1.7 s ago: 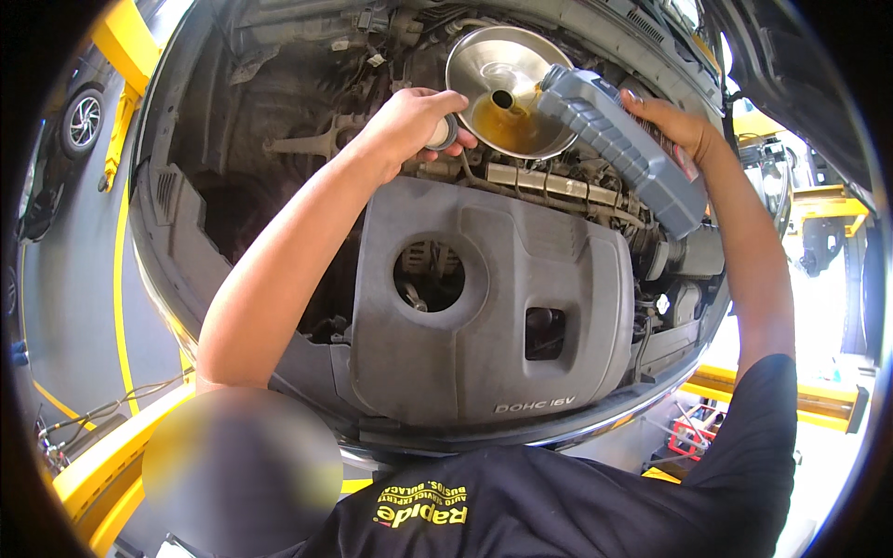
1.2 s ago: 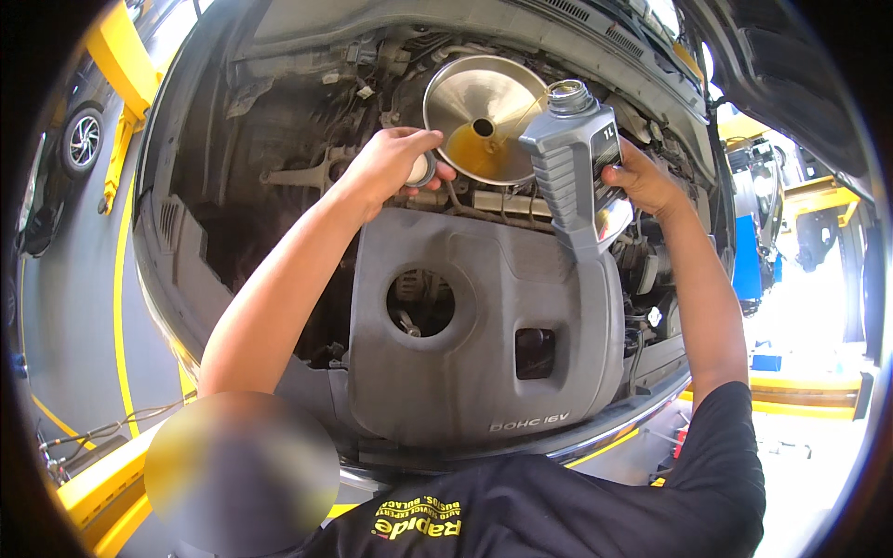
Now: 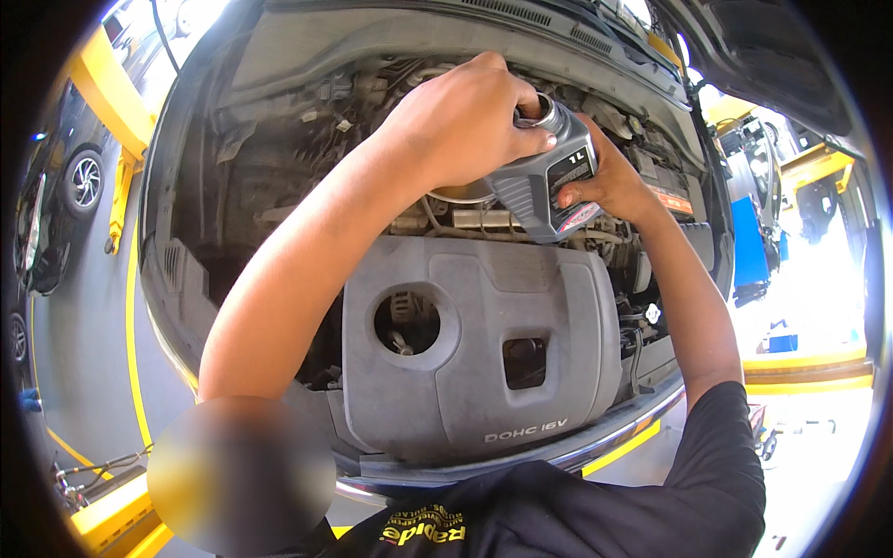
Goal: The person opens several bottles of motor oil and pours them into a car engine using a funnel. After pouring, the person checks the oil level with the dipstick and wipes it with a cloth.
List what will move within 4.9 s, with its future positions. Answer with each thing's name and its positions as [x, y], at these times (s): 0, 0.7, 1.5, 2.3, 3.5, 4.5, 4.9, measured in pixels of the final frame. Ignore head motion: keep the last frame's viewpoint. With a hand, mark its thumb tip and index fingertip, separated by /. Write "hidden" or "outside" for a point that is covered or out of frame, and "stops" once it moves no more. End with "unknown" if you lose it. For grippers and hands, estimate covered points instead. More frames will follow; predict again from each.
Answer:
grey 1L motor oil bottle: [548, 176] [549, 181] [544, 181] [590, 194] [589, 184] [580, 178] [569, 174]
left hand: [546, 143]/[524, 113] [507, 137]/[485, 113] [412, 173]/[409, 132] [417, 164]/[415, 124] stops
right hand: [556, 204]/[556, 123] [562, 203]/[558, 132] [558, 134]/[535, 158] [576, 134]/[567, 169] [566, 122]/[559, 149] [557, 121]/[551, 157] [565, 127]/[550, 145]

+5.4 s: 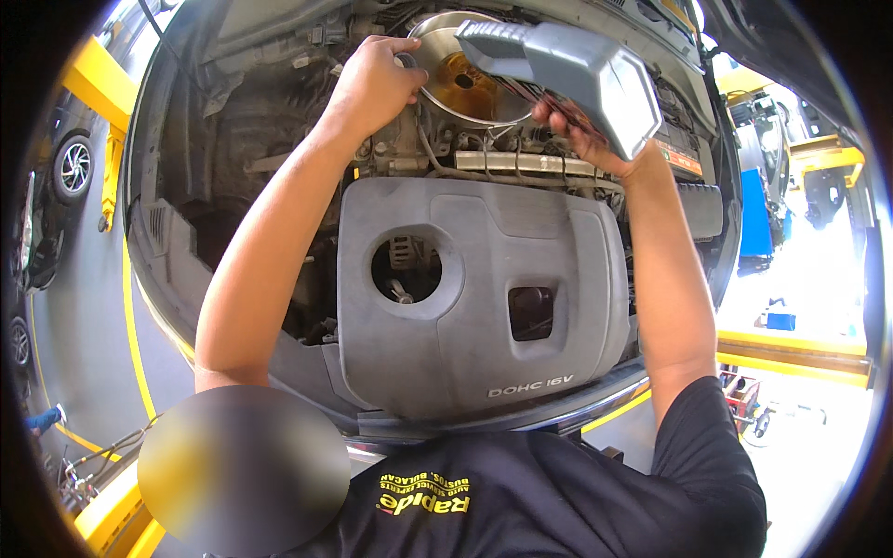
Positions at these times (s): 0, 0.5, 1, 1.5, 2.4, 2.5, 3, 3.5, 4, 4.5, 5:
grey 1L motor oil bottle: [565, 77] [547, 29] outside outside outside outside outside outside outside [545, 41] [518, 88]
grey bottle cap: [406, 61] hidden hidden hidden hidden hidden hidden hidden hidden hidden [385, 58]
left hand: [422, 74]/[416, 45] [409, 55]/[410, 36] [419, 49]/[418, 43] [406, 63]/[411, 51] [414, 56]/[416, 37] [413, 57]/[416, 38] [409, 56]/[415, 38] [412, 60]/[414, 39] [413, 59]/[416, 43] [404, 63]/[408, 44] [395, 70]/[408, 49]
right hand: [580, 78]/[540, 90] [560, 35]/[503, 47] [525, 10]/[473, 18] [525, 11]/[474, 16] [513, 12]/[466, 9] [513, 12]/[465, 8] [505, 15]/[462, 9] [514, 14]/[470, 6] [517, 12]/[469, 7] [563, 47]/[508, 39] [570, 65]/[522, 77]

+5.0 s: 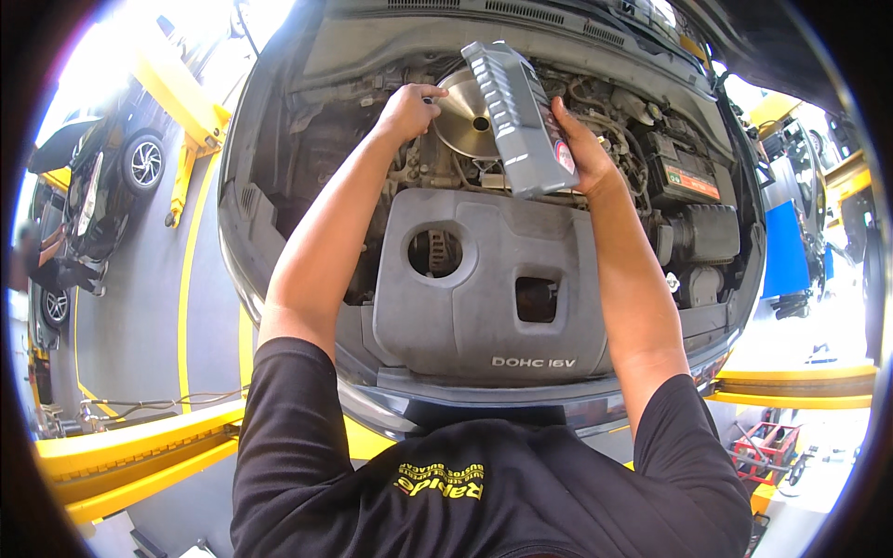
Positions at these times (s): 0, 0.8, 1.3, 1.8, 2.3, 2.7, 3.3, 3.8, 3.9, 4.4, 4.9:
grey 1L motor oil bottle: [520, 120] [548, 124] [687, 340] [665, 527] outside outside outside outside outside outside outside
grey bottle cap: [428, 102] [421, 58] [716, 350] [692, 518] [630, 534] outside outside outside outside outside hidden
left hand: [435, 111]/[445, 95] [430, 57]/[436, 27] [682, 380]/[767, 303] [669, 523]/[725, 506] [649, 541]/[632, 530] outside outside outside outside outside [585, 553]/outside
right hand: [556, 98]/[524, 112] [572, 179]/[597, 111] [659, 376]/[719, 346] [642, 533]/[682, 528] outside outside outside outside outside outside outside

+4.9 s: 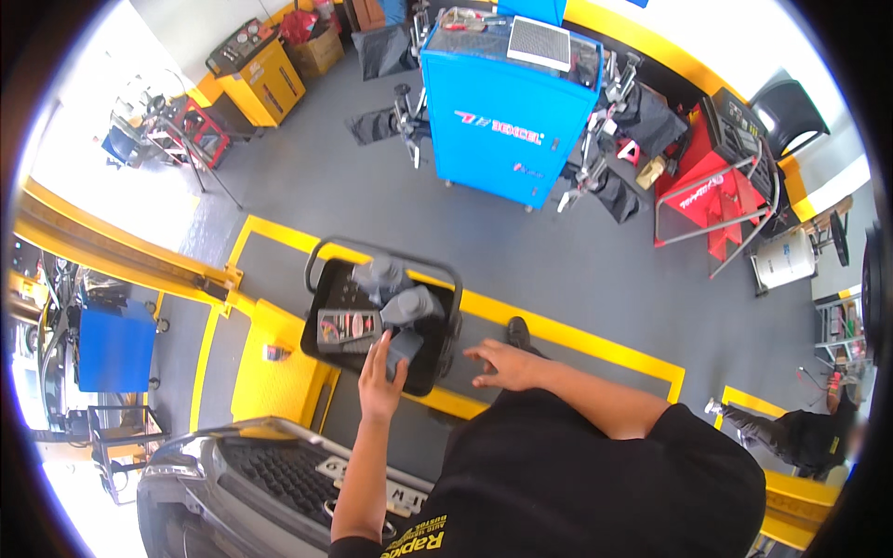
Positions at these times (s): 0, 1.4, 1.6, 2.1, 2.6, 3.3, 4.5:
white and red cloth: [463, 21] [463, 21] [463, 21] [459, 20] [459, 24] [443, 7] [419, 4]
bunch of chrome socket wrenches: [474, 22] [474, 22] [474, 22] [462, 32] [460, 18] [456, 22] [459, 1]
left hand: [403, 360]/[384, 334] [437, 19]/[436, 20] [441, 27]/[444, 23] [445, 29]/[449, 25] [450, 29]/[443, 26] [431, 18]/[417, 16] [398, 14]/[388, 17]
right hand: [475, 384]/[467, 356] [496, 27]/[492, 17] [476, 27]/[463, 13] [478, 43]/[466, 22] [473, 29]/[468, 11] [469, 35]/[463, 17] [432, 24]/[430, 12]

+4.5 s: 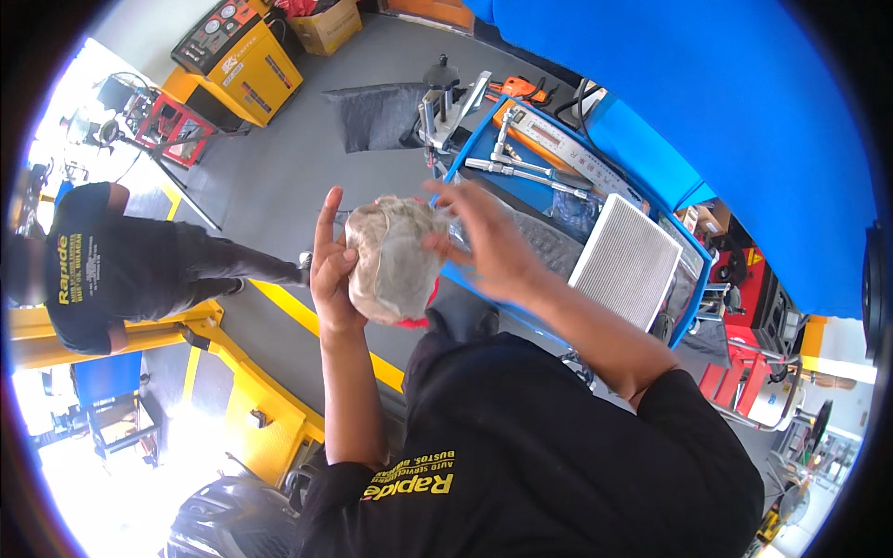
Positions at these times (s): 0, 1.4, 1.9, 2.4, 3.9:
white and red cloth: [392, 261] outside outside outside outside
left hand: [348, 254]/[341, 189] outside outside outside outside
right hand: [434, 244]/[438, 186] outside outside outside outside

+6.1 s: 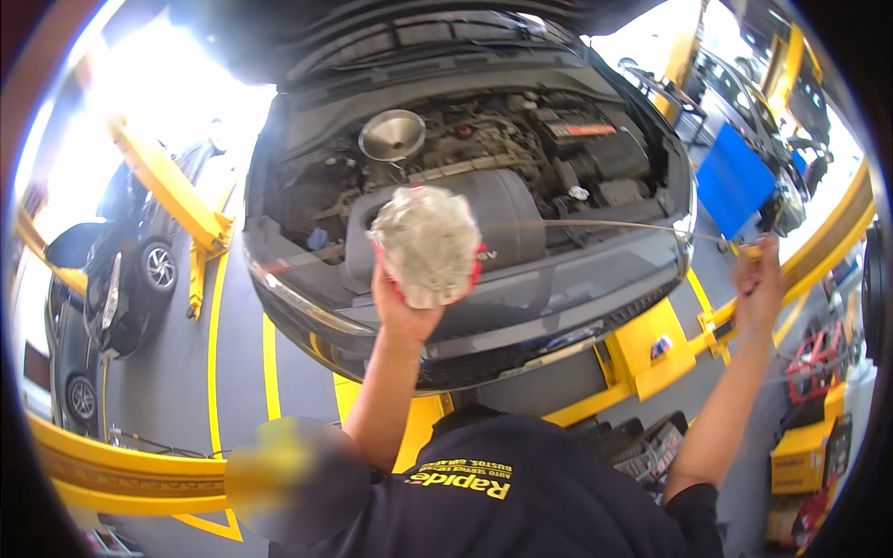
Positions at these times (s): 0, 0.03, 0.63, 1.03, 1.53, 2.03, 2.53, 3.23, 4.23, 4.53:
white and red cloth: [426, 247] [433, 239] [175, 279] [160, 306] [247, 248] [468, 120] [515, 100] [396, 86] [605, 243] [584, 216]
oil dipstick with yellow handle: [586, 223] [554, 217] [274, 397] [356, 413] [597, 329] [576, 240] [586, 252] [639, 298] [616, 300] [599, 276]
left hand: [375, 243]/[409, 216] [375, 240]/[410, 211] [142, 275]/[154, 264] [133, 296]/[142, 287] [204, 255]/[223, 223] [412, 101]/[446, 82] [456, 78]/[487, 58] [363, 64]/[378, 67] [595, 217]/[601, 207] [566, 184]/[575, 180]
right hand: [772, 242]/[759, 240] [755, 241]/[741, 240] [453, 373]/[486, 355] [575, 420]/[601, 403] [725, 405]/[713, 409] [671, 407]/[682, 420] [665, 427]/[675, 440] [728, 470]/[714, 478] [666, 470]/[670, 460] [653, 460]/[658, 453]

